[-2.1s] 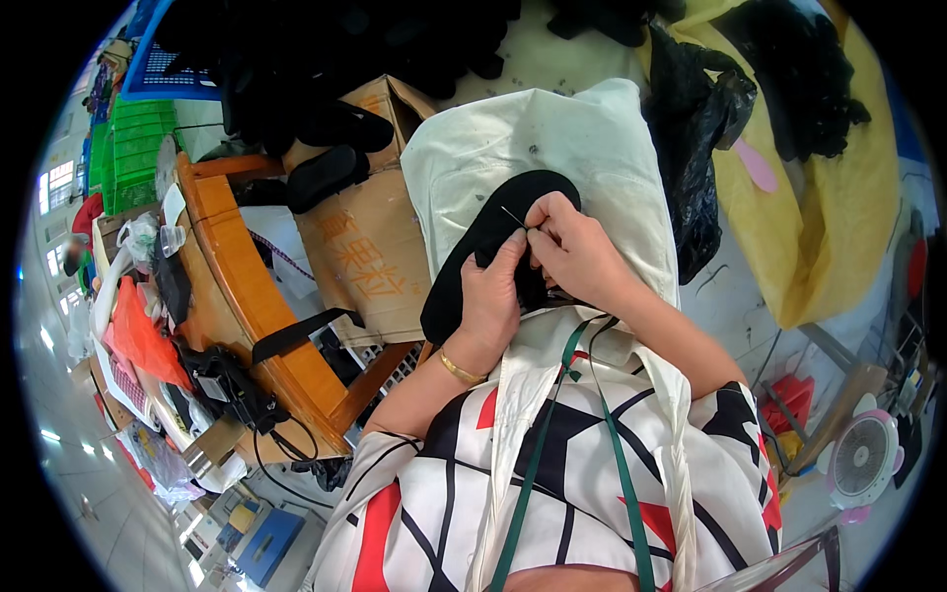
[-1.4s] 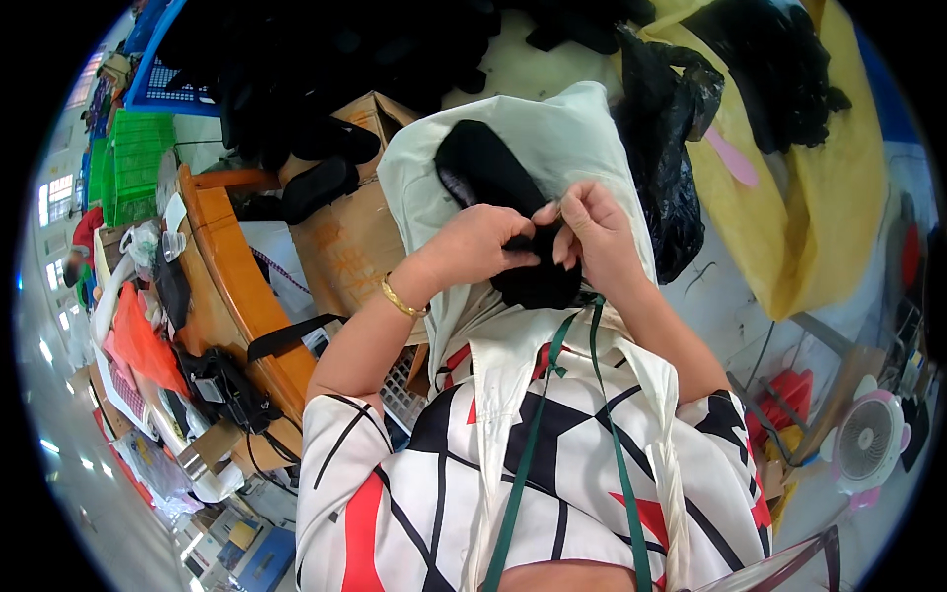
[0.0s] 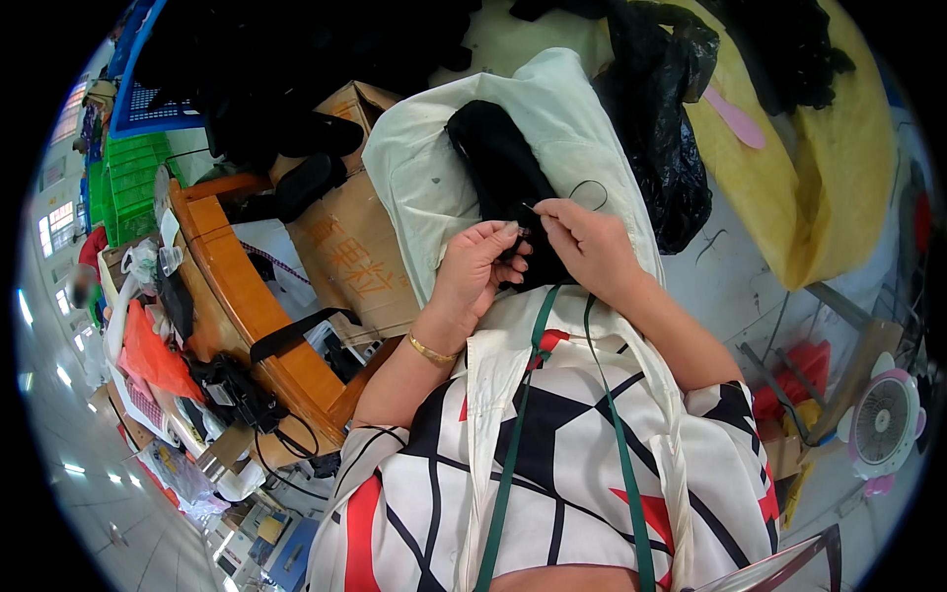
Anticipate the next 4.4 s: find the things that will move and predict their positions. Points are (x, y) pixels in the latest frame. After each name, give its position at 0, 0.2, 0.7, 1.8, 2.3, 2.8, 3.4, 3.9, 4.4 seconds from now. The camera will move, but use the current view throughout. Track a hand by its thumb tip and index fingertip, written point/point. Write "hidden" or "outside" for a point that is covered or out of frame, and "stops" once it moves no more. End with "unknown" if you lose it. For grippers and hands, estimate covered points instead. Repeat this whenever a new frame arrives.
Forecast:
sewing needle with black thread: (531, 206) (531, 230) (530, 232) (555, 243) (561, 244) hidden hidden (510, 229) (760, 195)
small shiny bead: (522, 231) (521, 231) (522, 231) hidden hidden hidden (515, 245) (525, 255) hidden
left hand: (509, 224)/(518, 232) (507, 222)/(517, 231) (506, 223)/(517, 230) (542, 247)/(541, 238) (542, 245)/(539, 235) (544, 248)/(543, 240) (513, 252)/(510, 246) (519, 261)/(514, 251) (513, 282)/(512, 271)
right hand: (551, 225)/(544, 213) (554, 242)/(545, 231) (551, 244)/(544, 235) (560, 249)/(555, 247) (569, 250)/(559, 242) (558, 258)/(538, 224) (529, 235)/(521, 221) (510, 235)/(517, 229) (781, 192)/(761, 200)

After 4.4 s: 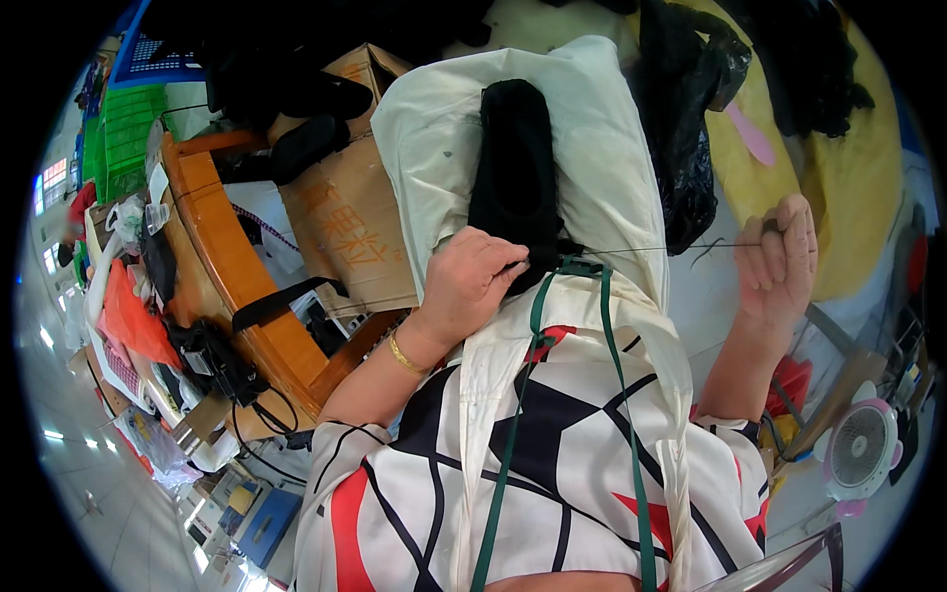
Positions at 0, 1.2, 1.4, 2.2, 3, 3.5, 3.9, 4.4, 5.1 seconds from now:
sewing needle with black thread: (784, 215) (529, 237) (528, 237) (506, 239) (532, 145) (546, 176) (523, 242) stops
left hand: (519, 267)/(520, 256) (509, 265)/(518, 251) (510, 264)/(516, 251) (514, 263)/(519, 252) (514, 257)/(514, 243) (516, 255)/(514, 243) (508, 252)/(502, 237) stops
right hand: (805, 216)/(785, 220) (557, 245)/(545, 234) (554, 245)/(543, 233) (525, 236)/(531, 225) (530, 151)/(529, 170) (558, 180)/(549, 178) (546, 253)/(538, 242) (544, 258)/(536, 244) (529, 249)/(535, 241)

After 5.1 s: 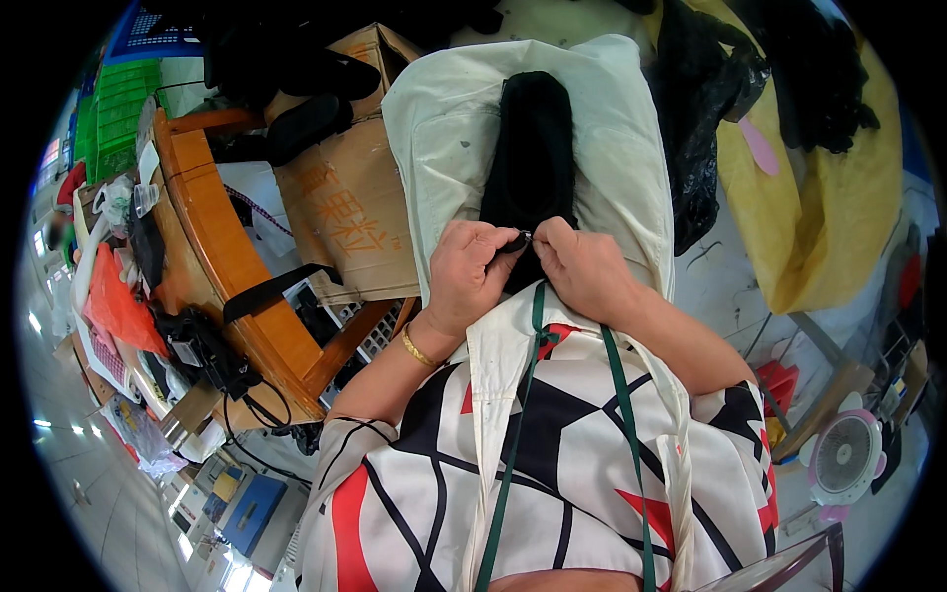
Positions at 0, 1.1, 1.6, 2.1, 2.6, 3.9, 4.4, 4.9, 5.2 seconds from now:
black fabric shoe: (531, 170) (524, 164) (532, 185) (534, 176) (519, 166) (473, 177) stops
sewing needle with black thread: (530, 235) (511, 148) (573, 120) (677, 86) (817, 68) (453, 91) (499, 114) (529, 65) (536, 106)
small shiny bead: (527, 235) hidden (529, 244) (532, 239) hidden (450, 144) (446, 141) stops
left hand: (513, 251)/(514, 234) (518, 256)/(519, 237) (520, 251)/(517, 240) (515, 244)/(491, 235) (500, 254)/(467, 244) (451, 159)/(433, 154) (434, 132)/(418, 142) (433, 123)/(434, 136) (426, 124)/(424, 135)
right hand: (541, 247)/(548, 239) (512, 158)/(517, 180) outside outside (821, 100)/(802, 69) (473, 148)/(460, 118) (483, 166)/(509, 155) (517, 47)/(514, 80) (537, 83)/(543, 123)

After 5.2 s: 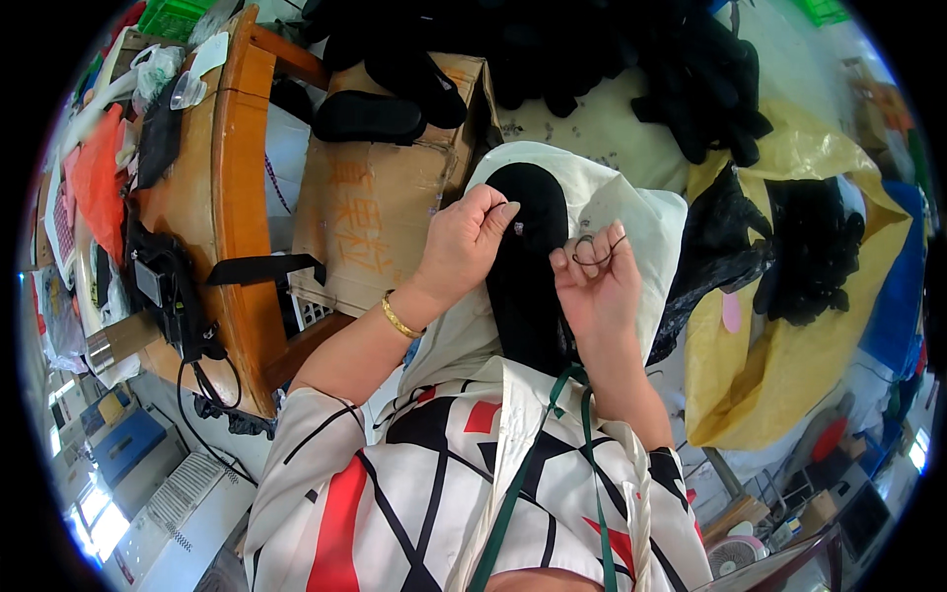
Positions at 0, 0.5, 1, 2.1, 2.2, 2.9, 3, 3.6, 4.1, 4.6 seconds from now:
black fabric shoe: (527, 266) (528, 269) (534, 279) (515, 276) (515, 276) (517, 276) (517, 275) (511, 271) (514, 281) (528, 271)
sewing needle with black thread: (610, 243) (602, 282) (655, 319) (514, 239) (513, 239) (514, 236) (515, 236) (518, 236) (609, 238) (683, 244)
left hand: (515, 206)/(503, 211) (508, 205)/(494, 201) (557, 244)/(505, 222) (503, 219)/(494, 224) (502, 219)/(493, 225) (503, 219)/(494, 228) (503, 219)/(494, 228) (504, 215)/(501, 223) (511, 222)/(505, 230) (512, 220)/(501, 228)
right hand: (619, 224)/(609, 260) (620, 267)/(611, 273) (674, 315)/(667, 309) (527, 260)/(526, 250) (525, 260)/(526, 251) (531, 260)/(528, 249) (533, 258)/(530, 249) (524, 248)/(531, 241) (526, 219)/(533, 221) (701, 228)/(693, 237)

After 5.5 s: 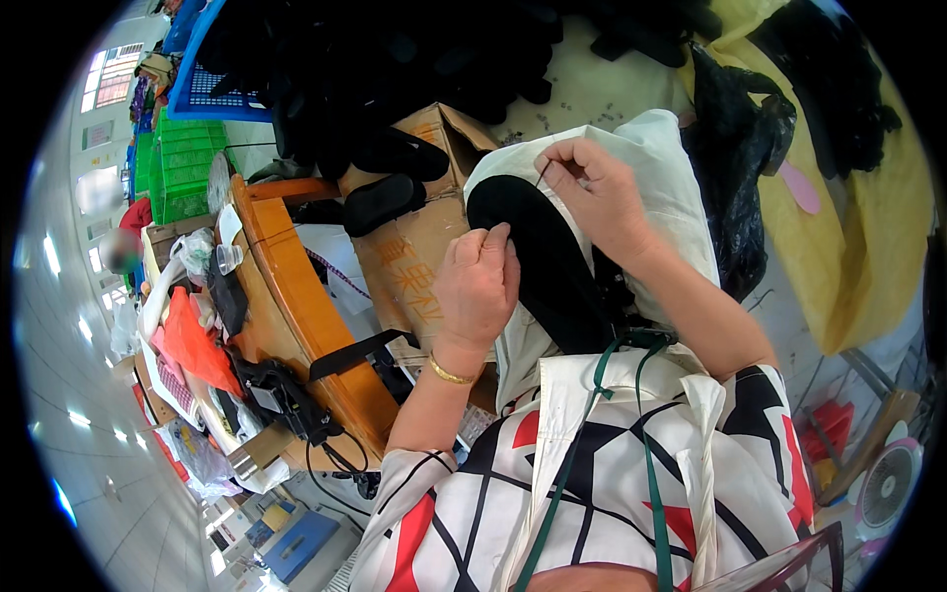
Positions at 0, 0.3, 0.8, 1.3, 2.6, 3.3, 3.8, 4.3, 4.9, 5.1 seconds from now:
black fabric shoe: (547, 260) (550, 282) (561, 256) (582, 328) (604, 332) (602, 325) (610, 325) (608, 324) (614, 334) (612, 333)
sewing needle with black thread: (542, 173) (503, 185) (523, 204) (611, 336) (617, 301) (648, 276) (711, 255) (681, 273) (639, 297) (624, 306)
left hand: (516, 249)/(506, 228) (521, 252)/(502, 219) (538, 213)/(529, 181) (597, 282)/(605, 276) (601, 310)/(590, 310) (592, 296)/(590, 304) (611, 307)/(608, 289) (614, 301)/(603, 288) (618, 305)/(611, 309) (607, 313)/(601, 316)
right hand: (544, 170)/(546, 175) (522, 174)/(517, 203) (558, 197)/(552, 234) (629, 333)/(627, 356) (640, 303)/(638, 300) (653, 273)/(650, 278) (713, 252)/(709, 260) (802, 470)/(795, 455) (667, 420)/(668, 417) (645, 315)/(643, 312)

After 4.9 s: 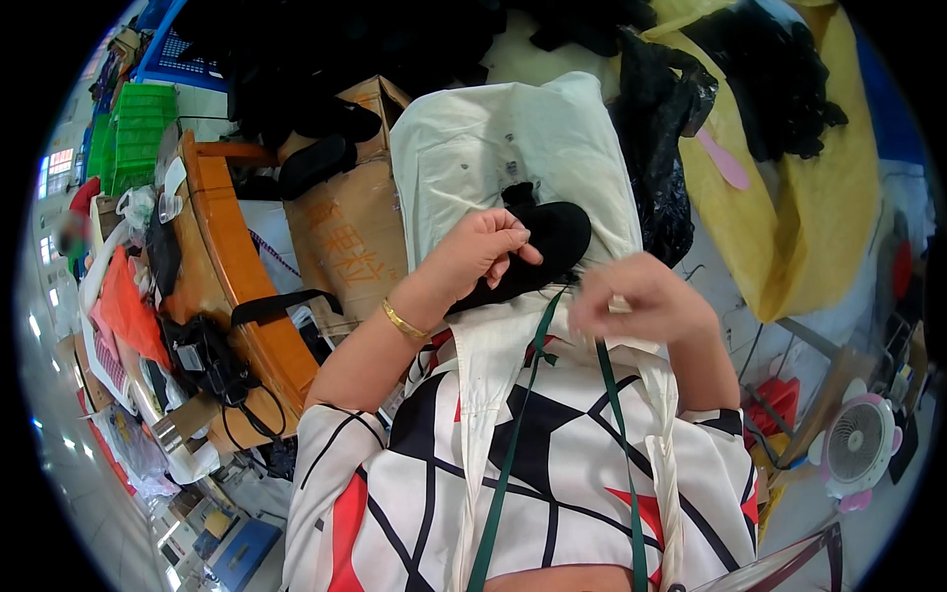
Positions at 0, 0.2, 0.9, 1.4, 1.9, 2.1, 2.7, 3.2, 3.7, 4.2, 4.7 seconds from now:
sewing needle with black thread: (551, 226) (535, 233) (582, 186) (629, 190) (611, 167) (660, 148) (572, 224) (574, 233) (574, 233) hidden hidden
small metal scissors on green ribbon: hidden hidden (574, 277) (574, 277) (574, 277) (574, 277) (574, 277) (574, 277) (579, 290) (545, 235) (554, 231)
left hand: (529, 233)/(524, 240) (519, 244)/(514, 250) (516, 238)/(514, 244) (526, 241)/(522, 235) (535, 231)/(529, 229) (535, 229)/(532, 228) (531, 220)/(525, 219) (530, 217)/(528, 219) (531, 216)/(529, 219) (532, 221)/(531, 225) (532, 223)/(530, 228)
right hand: (585, 325)/(585, 321) (557, 242)/(554, 238) (586, 185)/(580, 193) (638, 179)/(633, 184) (618, 171)/(615, 173) (673, 144)/(668, 144) (579, 236)/(575, 226) (569, 318)/(581, 306) (599, 304)/(602, 290) (550, 249)/(563, 238) (556, 241)/(582, 239)

